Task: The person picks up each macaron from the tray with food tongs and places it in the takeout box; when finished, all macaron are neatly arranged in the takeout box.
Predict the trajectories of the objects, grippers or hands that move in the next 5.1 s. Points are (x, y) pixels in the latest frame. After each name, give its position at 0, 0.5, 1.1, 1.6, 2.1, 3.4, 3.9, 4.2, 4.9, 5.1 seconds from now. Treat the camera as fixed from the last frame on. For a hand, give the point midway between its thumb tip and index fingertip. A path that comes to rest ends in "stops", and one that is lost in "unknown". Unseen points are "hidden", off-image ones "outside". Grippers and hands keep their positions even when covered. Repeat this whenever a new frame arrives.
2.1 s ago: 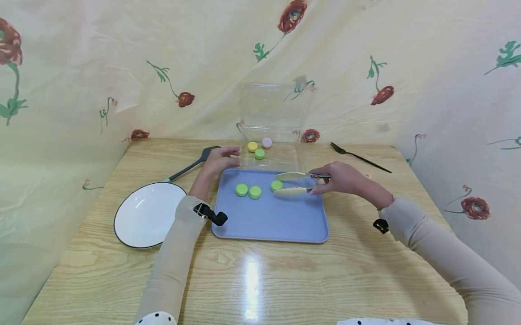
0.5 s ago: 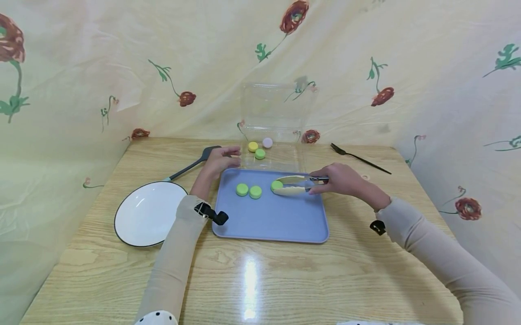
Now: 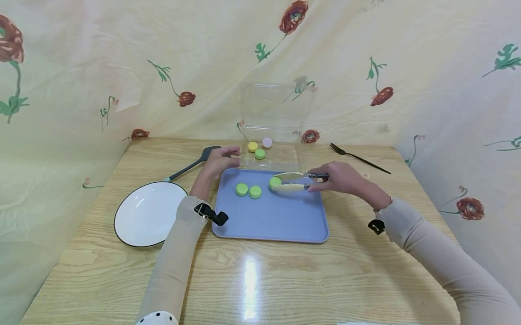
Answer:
cream-tipped metal food tongs: (309, 181) (310, 166) (311, 150) (310, 141) (308, 144) (309, 148) (309, 148) (309, 148) (308, 147) (306, 153)
green macaron: (275, 182) (274, 164) (278, 142) (279, 134) (280, 139) (282, 146) (277, 149) (273, 152) stops
right hand: (317, 183) (318, 168) (320, 150) (319, 144) (314, 146) (314, 149) (314, 149) (315, 150) (315, 149) (311, 155)

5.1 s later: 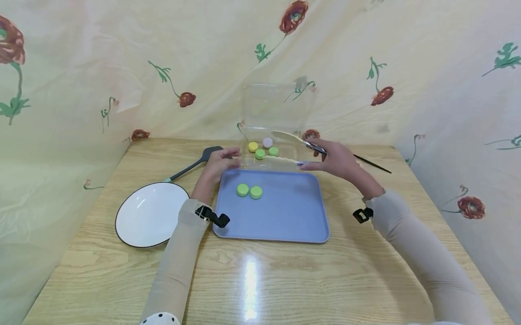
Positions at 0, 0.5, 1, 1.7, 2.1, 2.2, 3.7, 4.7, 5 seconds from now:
cream-tipped metal food tongs: (307, 153) (296, 183) (292, 189) (291, 189) (291, 185) (291, 181) (313, 141) stops
green macaron: (256, 192) (256, 192) (256, 192) (255, 191) (255, 187) (255, 183) (283, 139) (287, 142) (286, 143)
right hand: (312, 155) (303, 185) (298, 190) (297, 191) (297, 186) (298, 183) (320, 143) stops

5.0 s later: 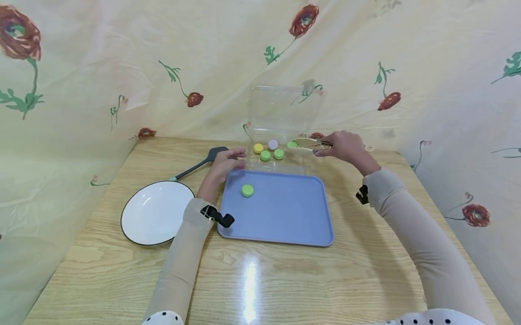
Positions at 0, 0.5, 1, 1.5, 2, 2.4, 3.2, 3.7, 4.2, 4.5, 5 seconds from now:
cream-tipped metal food tongs: (319, 146) (319, 147) (319, 146) (313, 148) (300, 173) (289, 189) (280, 193) (278, 193) (278, 191) stops
right hand: (327, 148) (327, 148) (327, 146) (321, 149) (306, 174) (295, 189) (285, 193) (283, 194) (284, 192) stops

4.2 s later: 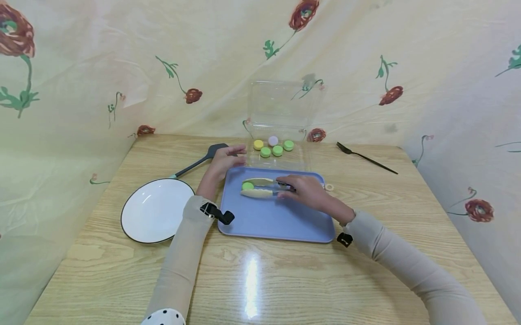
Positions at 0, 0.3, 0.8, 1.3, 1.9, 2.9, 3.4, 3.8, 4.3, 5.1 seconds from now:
cream-tipped metal food tongs: (278, 188) (279, 188) (279, 185) (286, 176) (303, 153) stops
green macaron: (247, 187) (249, 186) (252, 184) (257, 174) (275, 149) (280, 150) (280, 150) (279, 150) (279, 151) (272, 157)
right hand: (285, 189) (285, 189) (287, 186) (293, 176) (311, 154) stops

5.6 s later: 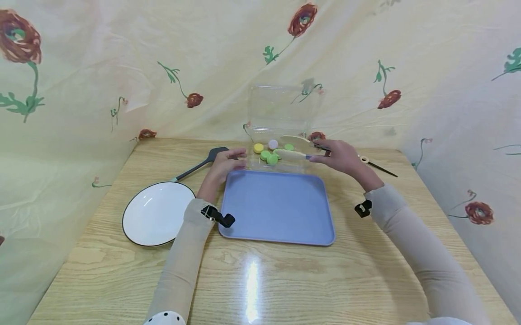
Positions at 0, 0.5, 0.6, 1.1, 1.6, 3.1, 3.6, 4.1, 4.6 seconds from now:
cream-tipped metal food tongs: (313, 152) (336, 156) (341, 158) (356, 168) (356, 173) stops
right hand: (320, 151) (345, 156) (350, 158) (364, 167) (364, 171) (359, 153) (338, 110) (335, 95) (333, 101)

